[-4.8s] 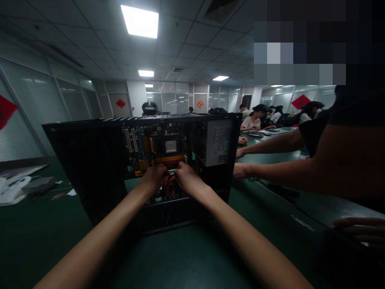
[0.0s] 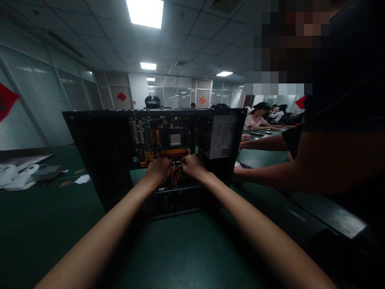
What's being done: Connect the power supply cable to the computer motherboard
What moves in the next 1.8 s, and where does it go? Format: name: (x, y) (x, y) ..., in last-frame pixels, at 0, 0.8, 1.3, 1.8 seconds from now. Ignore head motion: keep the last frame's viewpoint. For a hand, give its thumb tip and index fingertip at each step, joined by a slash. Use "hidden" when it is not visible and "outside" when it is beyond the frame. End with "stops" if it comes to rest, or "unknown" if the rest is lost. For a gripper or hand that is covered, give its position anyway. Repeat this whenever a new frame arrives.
left hand: (171, 165)/(171, 168) (169, 170)/(174, 165) (164, 196)/(159, 196) (164, 196)/(159, 197)
right hand: (183, 163)/(180, 164) (183, 169)/(177, 167) (227, 167)/(234, 152) (223, 168)/(219, 174)

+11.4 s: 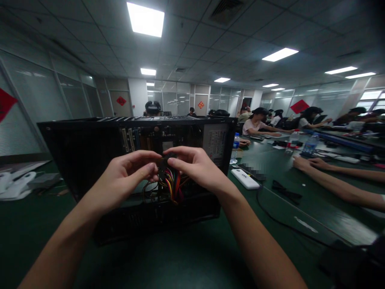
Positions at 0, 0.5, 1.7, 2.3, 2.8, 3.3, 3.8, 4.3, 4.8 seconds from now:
multicolored power cable bundle with connector: (171, 178) (176, 174) (160, 176) (168, 183) (166, 185) (164, 187) stops
left hand: (159, 166)/(160, 159) (154, 186)/(160, 165) (145, 173)/(154, 162) (159, 174)/(163, 173) (159, 177)/(163, 176) (159, 178)/(163, 177) (156, 178)/(162, 178) stops
right hand: (167, 162)/(161, 155) (174, 154)/(168, 148) (169, 164)/(152, 152) (176, 174)/(173, 176) (175, 178)/(172, 180) (173, 181)/(170, 182) stops

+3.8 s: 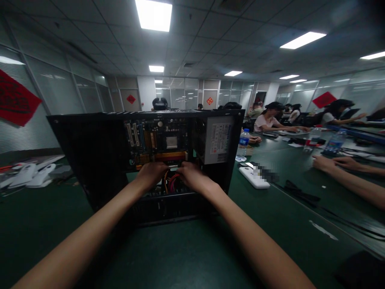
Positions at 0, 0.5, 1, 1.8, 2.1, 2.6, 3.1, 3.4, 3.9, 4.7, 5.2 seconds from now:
multicolored power cable bundle with connector: (172, 181) (171, 181) (170, 181) (168, 181) (168, 181) (167, 181) (163, 180) stops
left hand: (164, 172)/(170, 172) (164, 172)/(169, 172) (164, 173)/(168, 172) (162, 172)/(165, 171) (161, 172)/(165, 172) (162, 171)/(162, 171) stops
right hand: (180, 176)/(178, 176) (180, 176)/(177, 177) (179, 177)/(177, 177) (178, 177)/(177, 177) (178, 177)/(177, 177) (177, 175)/(174, 176) (167, 171)/(167, 171) (167, 171)/(166, 170) (166, 170)/(164, 169) (170, 172)/(169, 171) (169, 170)/(170, 172)

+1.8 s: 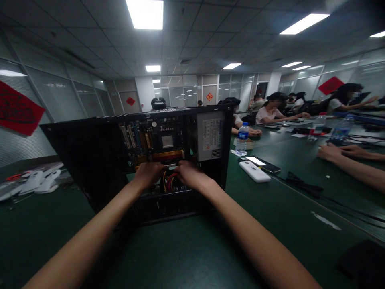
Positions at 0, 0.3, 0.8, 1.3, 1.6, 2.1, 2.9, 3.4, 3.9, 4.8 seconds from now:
multicolored power cable bundle with connector: (169, 180) (169, 180) (168, 180) (164, 179) (164, 179) (162, 180) (163, 179) (163, 179) (162, 179) (154, 183)
open black computer case: (147, 166) (147, 166) (147, 166) (147, 166) (147, 166) (147, 166) (147, 166) (147, 166) (147, 166) (140, 172)
left hand: (163, 171)/(166, 170) (162, 171)/(165, 171) (162, 170)/(163, 170) (160, 170)/(162, 171) (159, 171)/(162, 171) (160, 169)/(162, 172) (158, 171)/(161, 170) (157, 170)/(160, 170) (152, 168)/(154, 169) (135, 209)/(133, 207)
right hand: (178, 175)/(177, 176) (178, 175)/(177, 175) (177, 173)/(174, 174) (167, 170)/(167, 170) (167, 170)/(166, 169) (166, 169)/(165, 168) (170, 171)/(169, 170) (170, 169)/(171, 170) (169, 166)/(168, 168) (214, 178)/(200, 177)

